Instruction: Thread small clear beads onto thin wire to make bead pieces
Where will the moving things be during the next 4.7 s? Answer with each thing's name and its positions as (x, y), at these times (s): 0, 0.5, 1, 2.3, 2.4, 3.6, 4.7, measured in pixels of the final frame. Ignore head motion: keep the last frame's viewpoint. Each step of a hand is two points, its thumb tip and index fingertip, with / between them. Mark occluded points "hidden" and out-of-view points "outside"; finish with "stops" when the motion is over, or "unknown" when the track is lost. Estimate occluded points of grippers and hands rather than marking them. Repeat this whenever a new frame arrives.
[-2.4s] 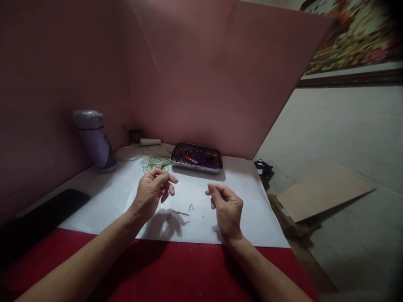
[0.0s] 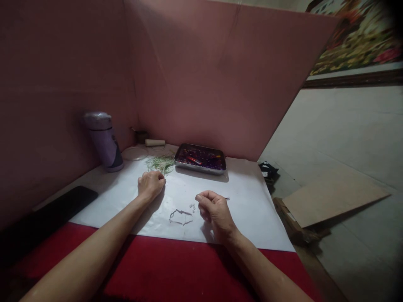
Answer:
left hand: (164, 179)/(165, 181) (195, 196)/(195, 194) (195, 195)/(194, 196) (195, 194)/(192, 197) (195, 194)/(192, 197) (192, 192)/(194, 191) (194, 195)/(192, 195)

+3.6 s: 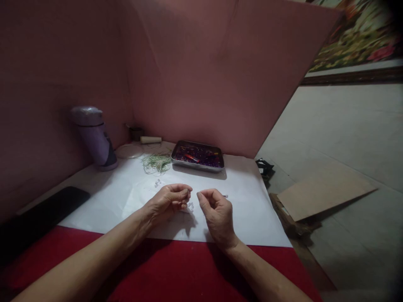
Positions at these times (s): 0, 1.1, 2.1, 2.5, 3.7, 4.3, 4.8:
left hand: (190, 192)/(191, 190) (193, 195)/(190, 194) (192, 195)/(190, 193) (192, 194)/(190, 193) (193, 195)/(191, 195) (194, 196)/(190, 198) (192, 192)/(188, 199)

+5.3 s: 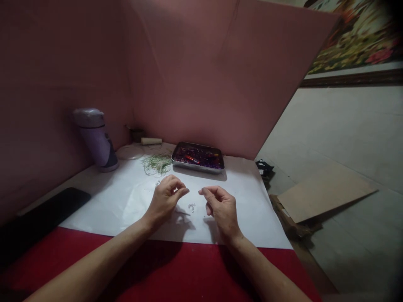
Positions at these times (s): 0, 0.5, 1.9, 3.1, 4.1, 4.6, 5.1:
left hand: (189, 189)/(187, 193) (192, 192)/(188, 199) (194, 194)/(191, 200) (161, 178)/(161, 179) (190, 190)/(191, 193) (190, 189)/(191, 196) (192, 191)/(192, 196)
right hand: (205, 189)/(203, 193) (195, 196)/(196, 202) (199, 192)/(201, 198) (205, 189)/(202, 191) (198, 198)/(197, 205) stops

